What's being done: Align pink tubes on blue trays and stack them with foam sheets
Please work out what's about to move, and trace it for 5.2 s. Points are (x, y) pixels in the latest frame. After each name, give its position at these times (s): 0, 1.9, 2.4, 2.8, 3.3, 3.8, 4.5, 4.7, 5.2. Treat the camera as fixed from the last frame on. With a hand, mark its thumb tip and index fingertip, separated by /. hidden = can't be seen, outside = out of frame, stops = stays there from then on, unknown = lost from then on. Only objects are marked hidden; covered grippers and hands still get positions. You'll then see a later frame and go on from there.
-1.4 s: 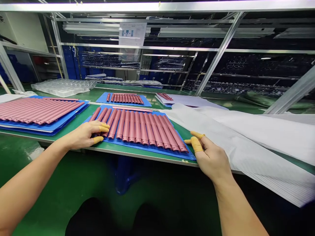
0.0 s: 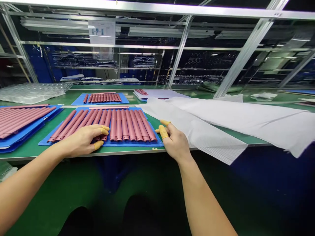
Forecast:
white foam sheet: (199, 131) (185, 129) (171, 113) (155, 95) (197, 102) (184, 41) outside outside outside
left hand: (102, 140)/(107, 138) (129, 171)/(134, 163) (139, 176)/(132, 169) (193, 124)/(163, 73) (174, 92)/(177, 95) (85, 73)/(78, 76) outside outside outside
right hand: (160, 126)/(158, 123) (179, 132)/(183, 130) unknown

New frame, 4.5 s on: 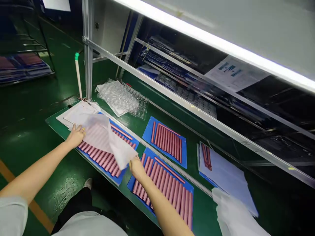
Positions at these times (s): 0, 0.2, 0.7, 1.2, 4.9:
blue tray of pink tubes: (162, 189) (162, 189) (162, 189) (162, 189) (159, 196)
white foam sheet: (103, 136) (102, 137) (96, 141) (96, 144) (94, 139)
left hand: (81, 134)/(85, 135) (80, 135)/(83, 134) (89, 143)/(92, 142) (121, 145)/(122, 143) (135, 168)/(133, 167)

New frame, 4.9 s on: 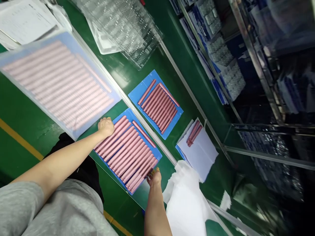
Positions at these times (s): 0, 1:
blue tray of pink tubes: (128, 152) (118, 128)
left hand: (109, 123)/(109, 122) (79, 82)/(84, 85)
right hand: (155, 165)/(151, 168) (160, 141)/(159, 143)

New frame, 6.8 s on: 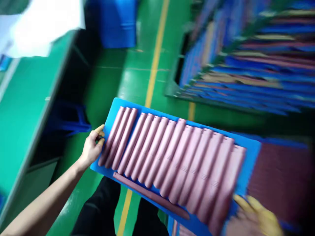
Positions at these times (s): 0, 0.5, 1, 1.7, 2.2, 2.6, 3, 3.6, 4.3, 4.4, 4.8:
blue tray of pink tubes: (172, 164) (48, 100) (29, 104) (30, 101) stops
pink tube: (132, 144) (1, 112) (2, 117) (2, 116) (2, 116) outside outside (0, 116) outside stops

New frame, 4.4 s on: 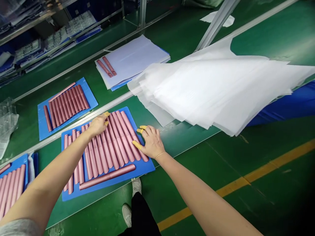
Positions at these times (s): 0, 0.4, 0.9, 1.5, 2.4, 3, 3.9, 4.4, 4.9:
pink tube: (80, 159) (80, 159) (76, 155) (47, 155) hidden hidden hidden hidden (35, 217)
left hand: (105, 120)/(108, 113) (106, 116)/(110, 109) (80, 136)/(80, 128) (69, 128)/(65, 120) unknown
right hand: (133, 139)/(137, 131) (134, 142)/(131, 134) (134, 136)/(133, 129) (91, 168)/(92, 157) unknown

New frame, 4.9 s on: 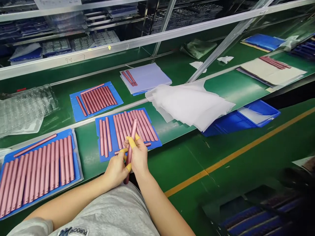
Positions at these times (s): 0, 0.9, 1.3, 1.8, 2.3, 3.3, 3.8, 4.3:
blue tray of pink tubes: (127, 132) (127, 132) (127, 132) (125, 134) (124, 136) (124, 146) (124, 147) (133, 147)
pink tube: (130, 151) (111, 132) stops
left hand: (132, 164)/(130, 152) (115, 135)/(112, 132) (122, 155)/(123, 154) (101, 163)/(100, 159) (134, 150)/(135, 144) (125, 178)/(122, 174) (122, 175)/(120, 174) (106, 159)/(105, 156)
right hand: (128, 135)/(128, 132) (162, 182)/(161, 179) (165, 178)/(163, 175) (158, 145)/(157, 141) (153, 153)/(155, 151) (152, 165)/(153, 164) (158, 144)/(155, 140) (159, 174)/(159, 174)

